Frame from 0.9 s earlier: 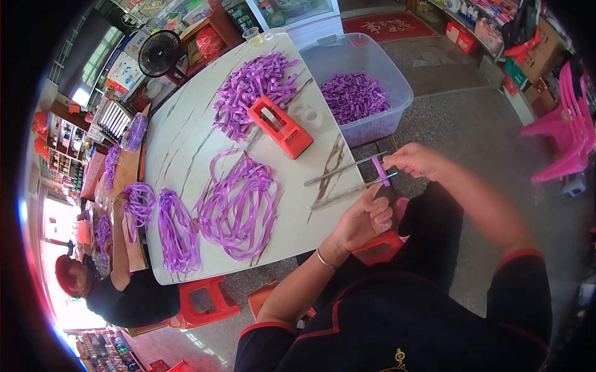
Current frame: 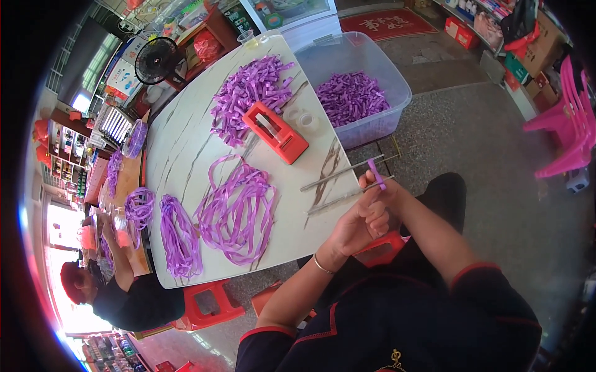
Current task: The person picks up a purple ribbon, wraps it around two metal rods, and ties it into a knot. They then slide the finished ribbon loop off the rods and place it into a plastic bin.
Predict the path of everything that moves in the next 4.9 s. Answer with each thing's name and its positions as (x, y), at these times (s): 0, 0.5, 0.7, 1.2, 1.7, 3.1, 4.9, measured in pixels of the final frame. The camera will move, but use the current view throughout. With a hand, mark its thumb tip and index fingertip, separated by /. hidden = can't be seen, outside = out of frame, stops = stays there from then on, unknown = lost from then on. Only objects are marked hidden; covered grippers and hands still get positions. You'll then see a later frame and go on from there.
purple ribbon: (376, 174) (374, 175) (375, 174) (376, 175) (373, 176) (366, 189) hidden
left hand: (370, 209)/(385, 186) (370, 210)/(381, 185) (371, 210)/(381, 185) (369, 210)/(381, 182) (369, 208)/(381, 185) (364, 198)/(368, 186) (226, 153)/(219, 147)
right hand: (368, 174)/(363, 185) (388, 156)/(387, 169) (381, 167)/(383, 173) (370, 175)/(366, 180) (381, 160)/(368, 165) (381, 185)/(382, 201) (344, 197)/(340, 195)

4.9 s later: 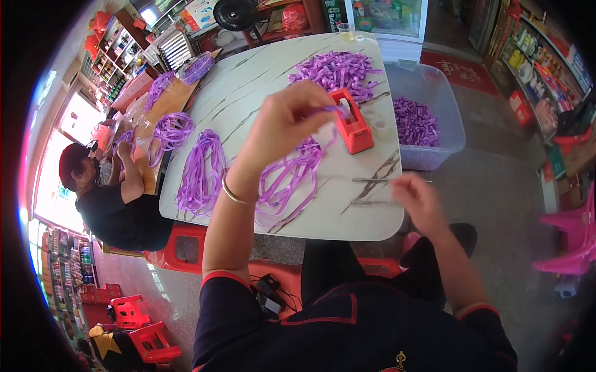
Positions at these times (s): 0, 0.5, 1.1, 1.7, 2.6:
purple ribbon: (333, 126) (438, 170) (453, 201) (456, 188) (451, 209)
left hand: (324, 113)/(321, 105) (422, 170)/(432, 160) (449, 200)/(448, 210) (449, 182)/(451, 188) (386, 202)/(387, 213)
right hand: (394, 200)/(390, 198) (463, 175)/(457, 179) (463, 202)/(462, 203) (435, 212)/(423, 212) (500, 212)/(504, 195)

